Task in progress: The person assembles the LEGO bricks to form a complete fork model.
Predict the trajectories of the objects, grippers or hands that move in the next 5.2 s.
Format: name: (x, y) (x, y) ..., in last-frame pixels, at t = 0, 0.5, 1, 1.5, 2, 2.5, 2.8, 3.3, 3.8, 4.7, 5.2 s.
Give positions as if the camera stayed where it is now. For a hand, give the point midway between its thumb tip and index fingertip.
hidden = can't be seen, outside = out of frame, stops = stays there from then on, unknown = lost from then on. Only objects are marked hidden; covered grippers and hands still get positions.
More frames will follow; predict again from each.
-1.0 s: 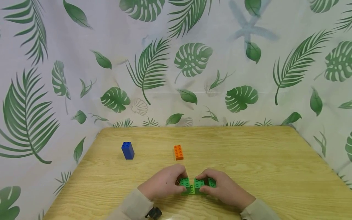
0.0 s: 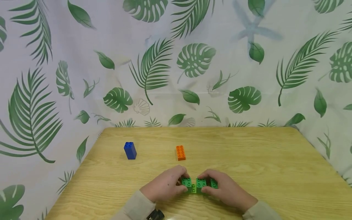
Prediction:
green square LEGO brick: (187, 185) (185, 181) (185, 182) (185, 182) (185, 182) (185, 182) (185, 182) (185, 182) (185, 182) (186, 175) (186, 174)
green and lime LEGO assembly: (201, 186) (199, 182) (199, 182) (199, 182) (199, 182) (199, 183) (199, 183) (199, 183) (200, 181) (200, 178) (200, 177)
orange rectangular LEGO brick: (181, 153) (181, 153) (181, 153) (181, 153) (181, 153) (181, 153) (181, 153) (181, 153) (185, 158) (190, 168) (193, 172)
left hand: (193, 178) (191, 174) (192, 175) (191, 176) (191, 176) (189, 167) (186, 158) (185, 147) (185, 153) (190, 163) (191, 168)

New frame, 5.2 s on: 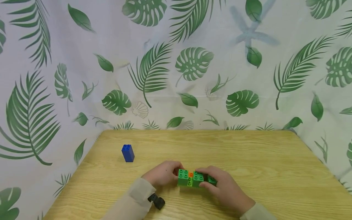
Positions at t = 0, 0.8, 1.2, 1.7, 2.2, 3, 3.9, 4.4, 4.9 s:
green square LEGO brick: (183, 177) (183, 176) (184, 174) (180, 178) (180, 182) stops
green and lime LEGO assembly: (198, 180) (198, 179) (198, 177) (195, 180) (195, 185) stops
orange rectangular LEGO brick: (190, 175) (194, 193) (194, 194) stops
left hand: (189, 171) (195, 184) (190, 172) (190, 175) (191, 180) (192, 182) (198, 179) (198, 179) (195, 178)

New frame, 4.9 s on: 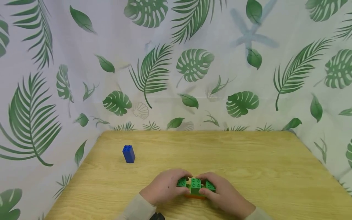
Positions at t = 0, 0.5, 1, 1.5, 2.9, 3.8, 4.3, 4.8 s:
tall blue LEGO brick: (129, 154) (129, 154) (129, 154) (129, 154) (129, 154) (129, 154) (129, 154) (135, 157)
left hand: (196, 178) (194, 181) (195, 180) (185, 173) (140, 143) (138, 146) (138, 148) (145, 151)

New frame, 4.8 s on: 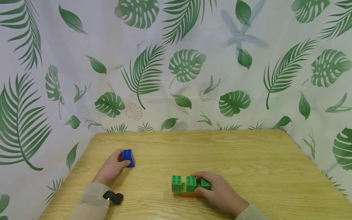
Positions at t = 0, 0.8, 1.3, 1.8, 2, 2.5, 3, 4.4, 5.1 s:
green square LEGO brick: (177, 183) (179, 175) (181, 170) (184, 167) (183, 167) (182, 170) (181, 169) (181, 173) (181, 174)
green and lime LEGO assembly: (191, 184) (195, 177) (197, 172) (199, 169) (199, 169) (198, 171) (198, 170) (197, 173) (197, 174)
orange rectangular LEGO brick: (190, 195) (193, 187) (195, 184) (197, 181) (197, 181) (197, 183) (197, 182) (196, 185) (196, 186)
tall blue LEGO brick: (129, 158) (159, 170) (178, 182) (189, 188) (192, 190) (195, 191) stops
left hand: (139, 152) (167, 162) (185, 172) (196, 177) (198, 177) (201, 177) (191, 169) stops
right hand: (196, 176) (200, 169) (203, 166) (205, 164) (205, 163) (204, 164) (203, 164) (203, 167) (203, 168)

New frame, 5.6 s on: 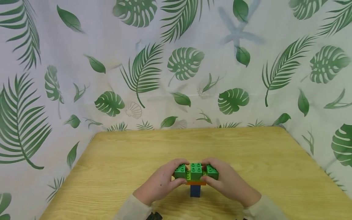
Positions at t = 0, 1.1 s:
green square LEGO brick: (180, 172) (180, 158)
green and lime LEGO assembly: (196, 172) (195, 160)
orange rectangular LEGO brick: (196, 183) (195, 172)
left hand: (193, 166) (189, 153)
right hand: (202, 166) (206, 150)

